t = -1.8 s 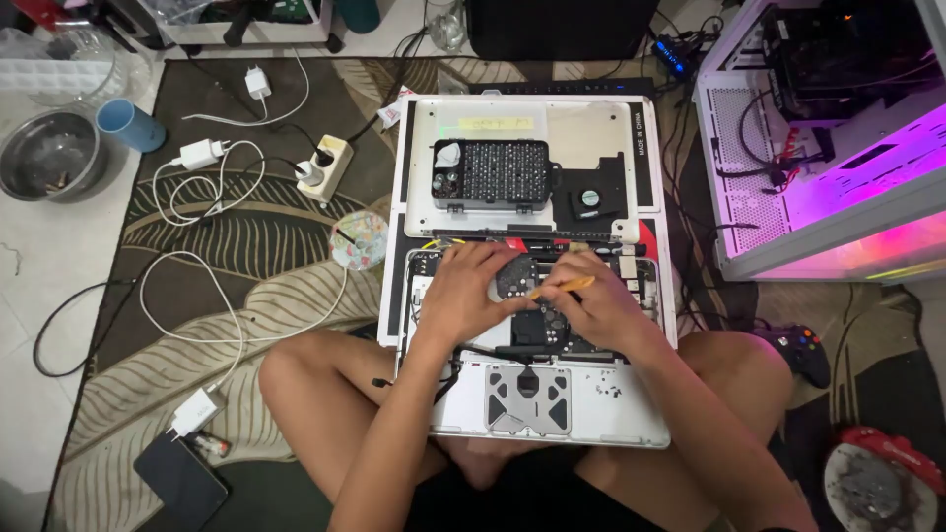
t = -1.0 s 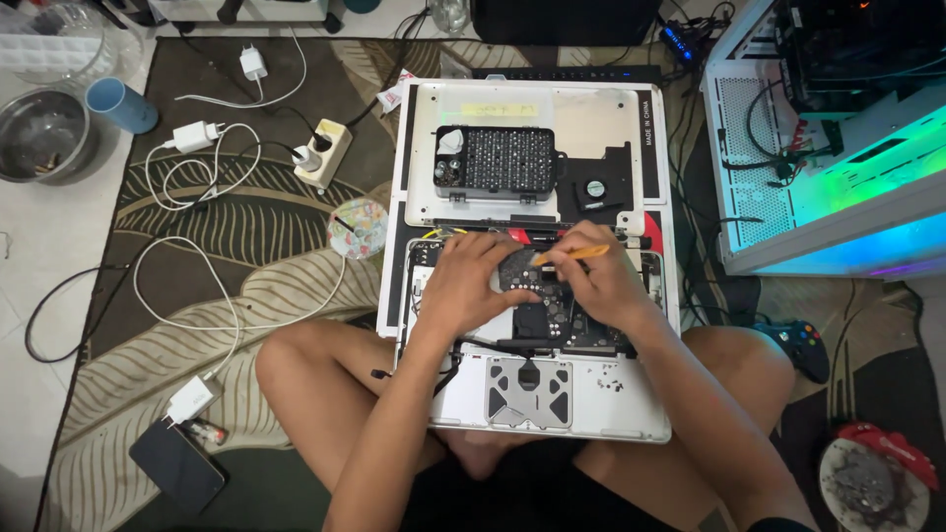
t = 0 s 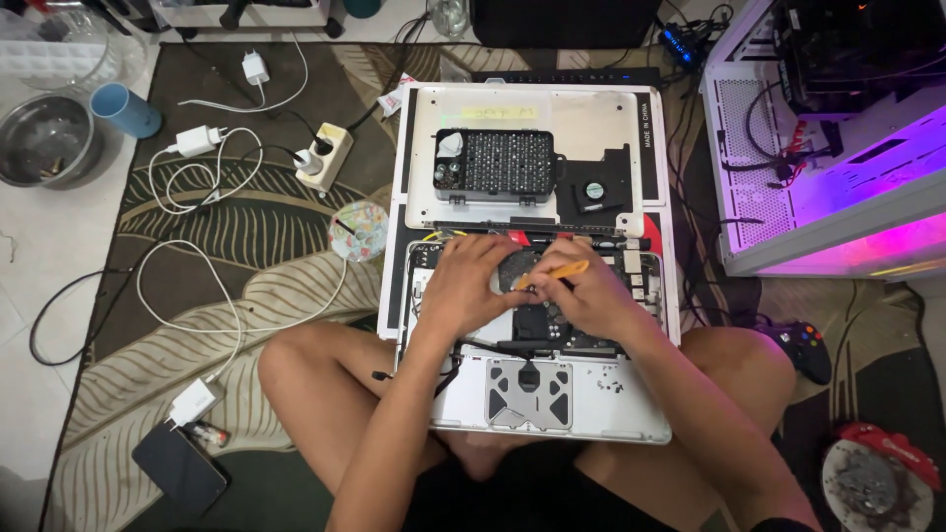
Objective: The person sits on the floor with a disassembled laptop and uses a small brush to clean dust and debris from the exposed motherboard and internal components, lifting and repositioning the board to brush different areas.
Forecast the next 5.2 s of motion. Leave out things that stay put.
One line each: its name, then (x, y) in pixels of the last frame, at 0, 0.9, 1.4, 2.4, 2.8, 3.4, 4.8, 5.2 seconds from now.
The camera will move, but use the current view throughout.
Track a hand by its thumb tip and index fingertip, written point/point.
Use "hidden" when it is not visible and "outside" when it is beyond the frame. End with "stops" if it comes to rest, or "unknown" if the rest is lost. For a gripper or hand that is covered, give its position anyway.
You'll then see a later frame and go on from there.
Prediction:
small orange-handled brush: (553, 275) (591, 284) (592, 303) (635, 270) (649, 258) (659, 257) (606, 299) (595, 307)
right hand: (534, 276)/(533, 287) (572, 284)/(577, 300) (573, 306)/(584, 325) (619, 269)/(622, 297) (631, 257)/(625, 272) (636, 255)/(639, 283) (584, 305)/(592, 314) (576, 314)/(588, 333)

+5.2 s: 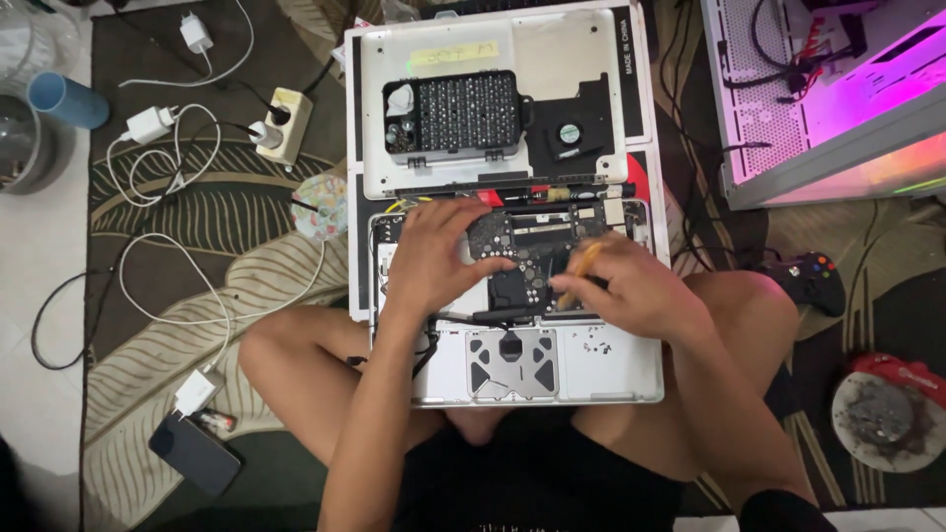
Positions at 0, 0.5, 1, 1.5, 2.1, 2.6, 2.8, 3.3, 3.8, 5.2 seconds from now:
small orange-handled brush: (579, 273) (560, 274) (558, 275) (553, 268) (568, 254) (578, 247) (583, 238) (600, 229) (624, 226) (623, 233)
right hand: (558, 283)/(573, 302) (538, 286)/(538, 293) (529, 283)/(543, 295) (536, 275)/(530, 277) (545, 257)/(549, 270) (557, 248)/(552, 257) (560, 241)/(555, 240) (573, 234)/(568, 235) (599, 225)/(607, 255) (600, 234)/(609, 252)

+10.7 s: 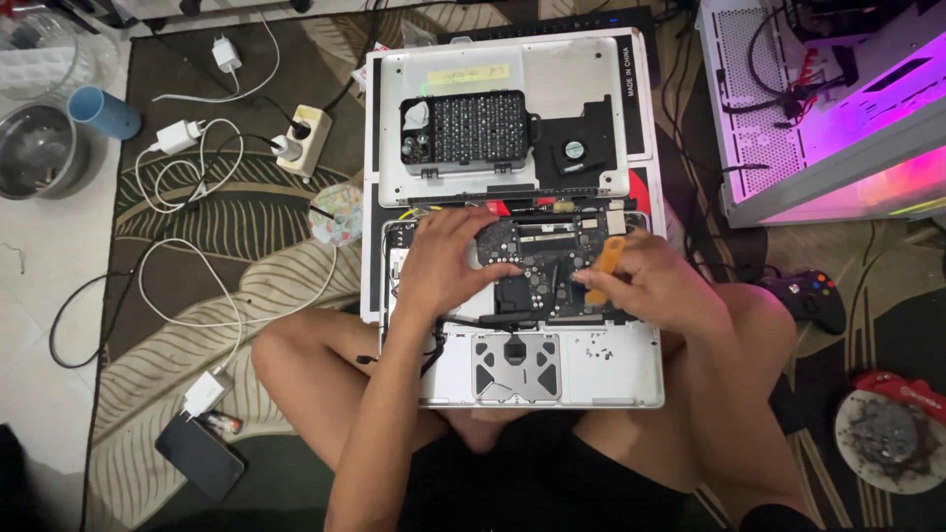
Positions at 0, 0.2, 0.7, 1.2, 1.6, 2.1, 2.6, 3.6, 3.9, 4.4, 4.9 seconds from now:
small orange-handled brush: (605, 270) (596, 281) (580, 285) (571, 287) (596, 261) (626, 246) (633, 243) (635, 231) (640, 226) (633, 230) (633, 236)
right hand: (579, 283)/(599, 295) (573, 292)/(588, 303) (563, 299)/(562, 306) (547, 301)/(545, 301) (572, 275)/(570, 275) (601, 254)/(602, 266) (611, 250)/(617, 263) (604, 236)/(604, 247) (611, 231)/(609, 241) (611, 231)/(612, 245) (611, 236)/(613, 248)

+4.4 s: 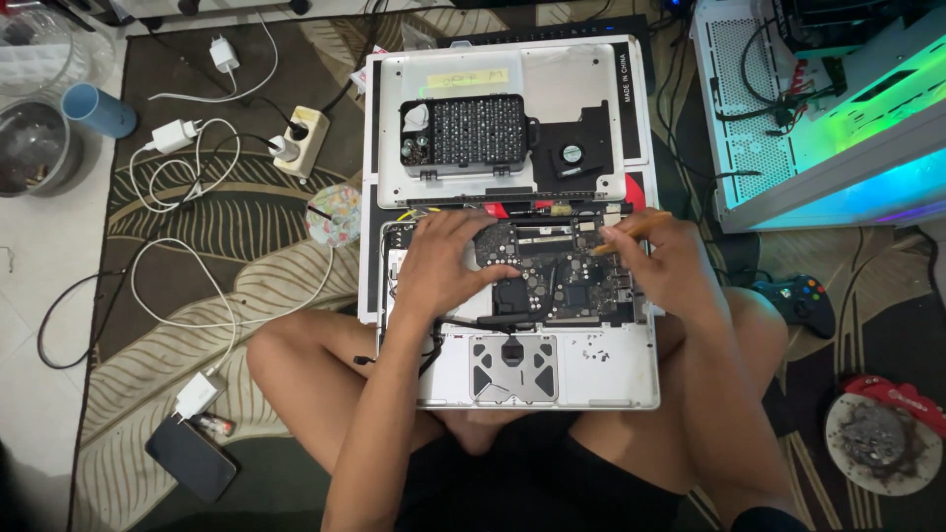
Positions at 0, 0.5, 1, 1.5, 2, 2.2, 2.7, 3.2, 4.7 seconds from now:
small orange-handled brush: (628, 233) (628, 239) (628, 238) (624, 243) (617, 245) (608, 249) (577, 263) (573, 276) (613, 247)
right hand: (606, 234)/(608, 248) (606, 239)/(608, 251) (609, 239)/(608, 256) (603, 243)/(604, 262) (590, 250)/(593, 269) (581, 250)/(582, 259) (552, 271)/(551, 274) (549, 283)/(555, 294) (588, 246)/(599, 266)

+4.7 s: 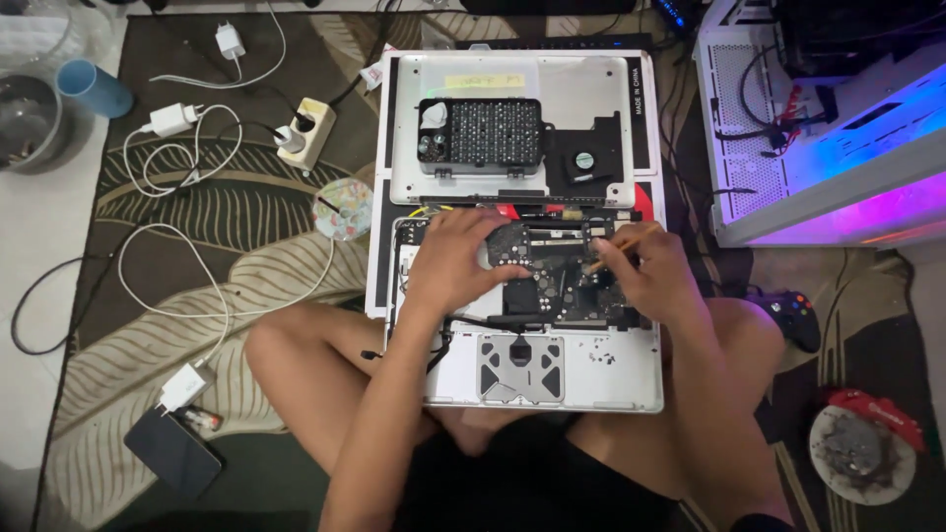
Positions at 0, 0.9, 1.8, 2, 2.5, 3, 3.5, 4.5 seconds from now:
small orange-handled brush: (621, 250) (648, 231) (645, 233) (636, 235) (636, 237) (635, 240) (639, 244) (622, 271)
right hand: (596, 248)/(605, 268) (622, 226)/(621, 246) (617, 232)/(618, 246) (610, 231)/(611, 251) (613, 233)/(619, 254) (613, 239)/(617, 253) (620, 247)/(625, 264) (605, 282)/(615, 295)

